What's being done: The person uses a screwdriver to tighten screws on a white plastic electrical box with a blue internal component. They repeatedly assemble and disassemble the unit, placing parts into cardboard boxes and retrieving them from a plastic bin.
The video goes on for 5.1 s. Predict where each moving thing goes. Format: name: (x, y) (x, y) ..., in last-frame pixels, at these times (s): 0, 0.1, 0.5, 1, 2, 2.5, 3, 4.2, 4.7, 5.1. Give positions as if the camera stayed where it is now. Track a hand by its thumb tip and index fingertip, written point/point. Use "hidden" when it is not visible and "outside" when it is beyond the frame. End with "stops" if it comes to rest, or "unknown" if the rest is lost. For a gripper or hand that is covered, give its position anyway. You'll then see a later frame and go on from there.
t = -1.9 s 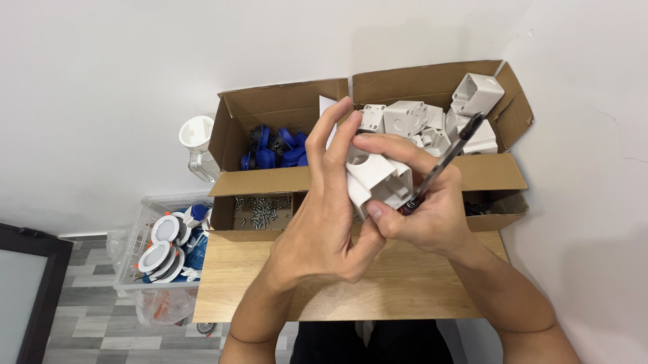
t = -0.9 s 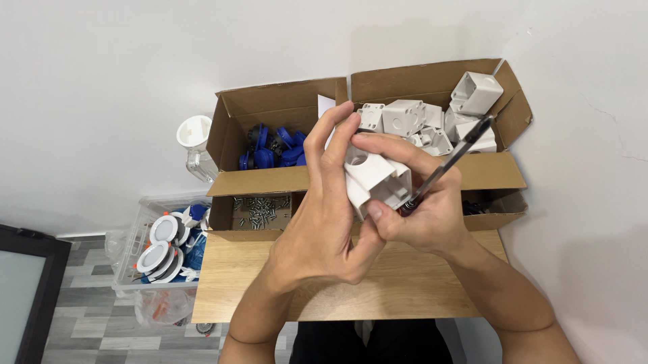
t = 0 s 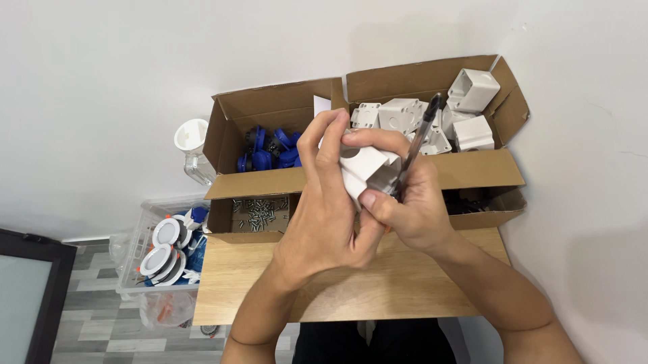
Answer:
white open plastic junction box: (369, 173) (369, 173) (369, 173) (368, 176) (367, 175) (368, 175) (367, 174) (315, 190) (319, 193) (359, 204)
orange-handled screwdriver: (400, 184) (400, 185) (400, 188) (400, 189) (399, 189) (400, 188) (400, 188) (462, 186) (458, 191) (456, 198)
left hand: (367, 198)/(339, 115) (367, 198)/(339, 114) (367, 199)/(341, 116) (370, 204)/(342, 118) (369, 205)/(343, 118) (370, 204)/(344, 118) (370, 205)/(344, 117) (267, 203)/(318, 118) (311, 241)/(290, 164) (356, 246)/(302, 215)
right hand: (366, 192)/(352, 141) (365, 193)/(351, 140) (365, 192)/(352, 143) (365, 193)/(346, 147) (364, 191)/(346, 149) (364, 192)/(348, 150) (363, 189)/(347, 148) (406, 193)/(411, 183) (414, 177)/(384, 145) (415, 186)/(382, 160)

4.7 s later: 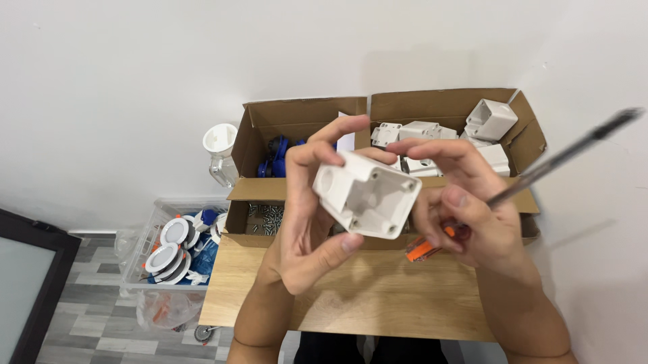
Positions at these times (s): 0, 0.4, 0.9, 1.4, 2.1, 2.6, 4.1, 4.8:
white open plastic junction box: (368, 194) (395, 210) (400, 216) (400, 214) (394, 219) (392, 216) (394, 219) (400, 221)
orange-handled screwdriver: (486, 207) (486, 212) (466, 217) (458, 215) (440, 211) (438, 211) (454, 220) (454, 218)
left hand: (357, 236)/(342, 167) (389, 249)/(344, 215) (413, 239)/(368, 220) (419, 231)/(377, 226) (394, 221)/(385, 229) (396, 227)/(380, 228) (405, 237)/(373, 222) (409, 233)/(380, 226)
right hand: (446, 190)/(416, 160) (449, 198)/(416, 173) (421, 208)/(407, 182) (412, 212)/(413, 190) (411, 217)/(408, 195) (411, 214)/(405, 194) (414, 217)/(404, 192) (410, 220)/(411, 194)

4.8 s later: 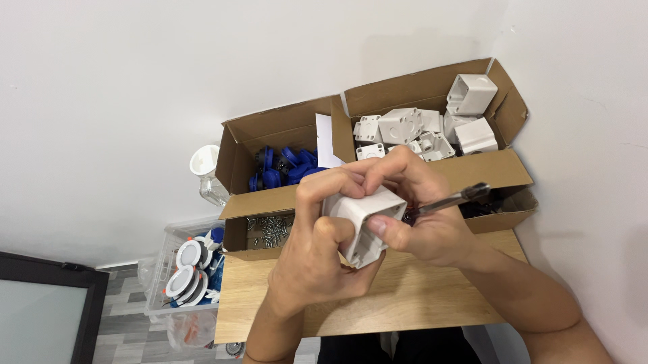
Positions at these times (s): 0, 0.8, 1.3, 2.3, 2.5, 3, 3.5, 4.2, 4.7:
orange-handled screwdriver: (417, 211) (418, 208) (417, 206) (419, 206) (419, 206) (419, 207) (453, 210) (467, 210) (444, 235)
left hand: (379, 233)/(343, 232) (386, 226)/(345, 232) (386, 231)/(347, 233) (386, 231)/(345, 235) (387, 230)/(346, 234) (386, 230)/(347, 233) (376, 253)/(326, 228) (374, 247)/(321, 226) (388, 258)/(327, 227)
right hand: (372, 221)/(373, 193) (374, 221)/(382, 199) (372, 216)/(385, 200) (375, 221)/(381, 202) (373, 221)/(386, 203) (373, 221)/(384, 204) (396, 215)/(369, 198) (407, 225)/(401, 191) (368, 272)/(367, 179)

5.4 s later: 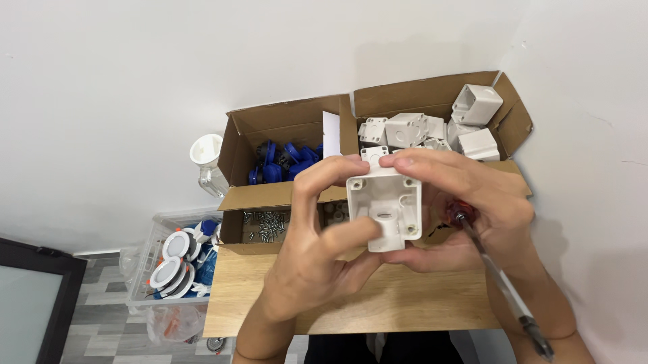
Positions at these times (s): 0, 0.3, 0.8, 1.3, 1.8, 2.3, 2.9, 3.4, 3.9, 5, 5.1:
left hand: (395, 243)/(377, 229) (388, 227)/(403, 238) (382, 228)/(400, 240) (383, 222)/(401, 237) (377, 219)/(402, 234) (382, 217)/(402, 232) (377, 217)/(403, 234) stops
right hand: (385, 251)/(403, 161) (374, 243)/(396, 169) (374, 240)/(394, 170) (373, 239)/(397, 169) (375, 238)/(398, 168) (373, 238)/(399, 165) (376, 239)/(398, 164) (375, 240)/(403, 163) (380, 242)/(403, 166) (378, 224)/(403, 161) (381, 228)/(407, 159)

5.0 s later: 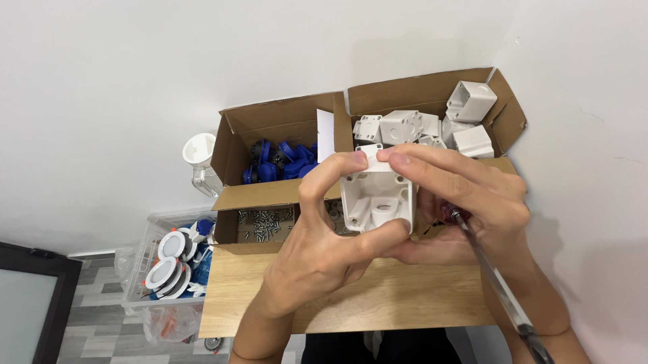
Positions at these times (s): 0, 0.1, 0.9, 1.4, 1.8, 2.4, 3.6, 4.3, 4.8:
white open plastic junction box: (378, 198) (378, 198) (422, 91) (402, 121) stops
orange-handled screwdriver: (463, 224) (463, 224) (496, 127) (471, 106) (526, 144) (479, 348) outside (426, 326) (406, 308)
white socket box with blue lid: hidden hidden hidden hidden hidden (308, 175) (282, 199) (208, 351) (356, 347)
left hand: (370, 212)/(400, 231) (372, 212)/(401, 233) (356, 222)/(333, 219) (326, 208)/(333, 201) (284, 219)/(258, 211) (266, 162)/(268, 153) (287, 211)/(289, 195) (182, 352)/(197, 320) outside/(353, 341)
right hand: (372, 223)/(396, 159) (374, 227)/(400, 157) (427, 115)/(475, 59) (447, 93)/(455, 67) (490, 134)/(502, 134) (465, 354)/(474, 340) (487, 363)/(477, 361) (417, 334)/(413, 321) outside/(366, 325)

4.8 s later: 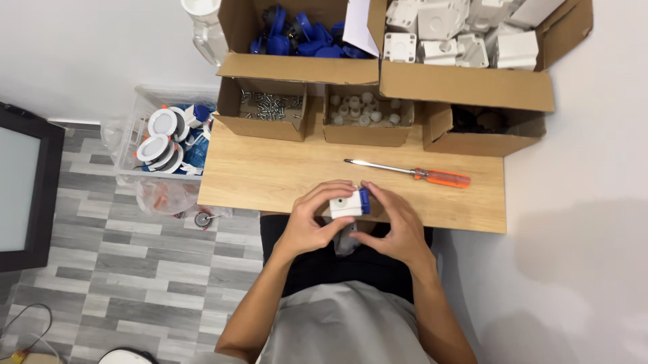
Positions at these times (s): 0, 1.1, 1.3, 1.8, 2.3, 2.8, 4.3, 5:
orange-handled screwdriver: (409, 172) (409, 172) (409, 172) (409, 172) (409, 172) (409, 172) (428, 185) (428, 208)
white socket box with blue lid: (349, 203) (353, 210) (354, 211) (352, 209) (352, 209) (352, 210) (336, 188) (334, 183)
small white gland cap: (341, 203) (344, 205) (343, 200) (345, 202) (345, 201) (332, 172) hidden hidden
left hand: (359, 220)/(353, 194) (354, 214)/(350, 191) (351, 206)/(351, 197) (356, 208)/(355, 191) (354, 206)/(355, 189) (345, 180)/(341, 168) (356, 199)/(354, 186) (349, 187)/(345, 173)
right hand: (350, 234)/(367, 183) (360, 221)/(367, 189) (361, 219)/(370, 188) (359, 219)/(369, 188) (361, 220)/(370, 189) (362, 220)/(371, 190) (452, 200)/(470, 193) (476, 213)/(483, 209)

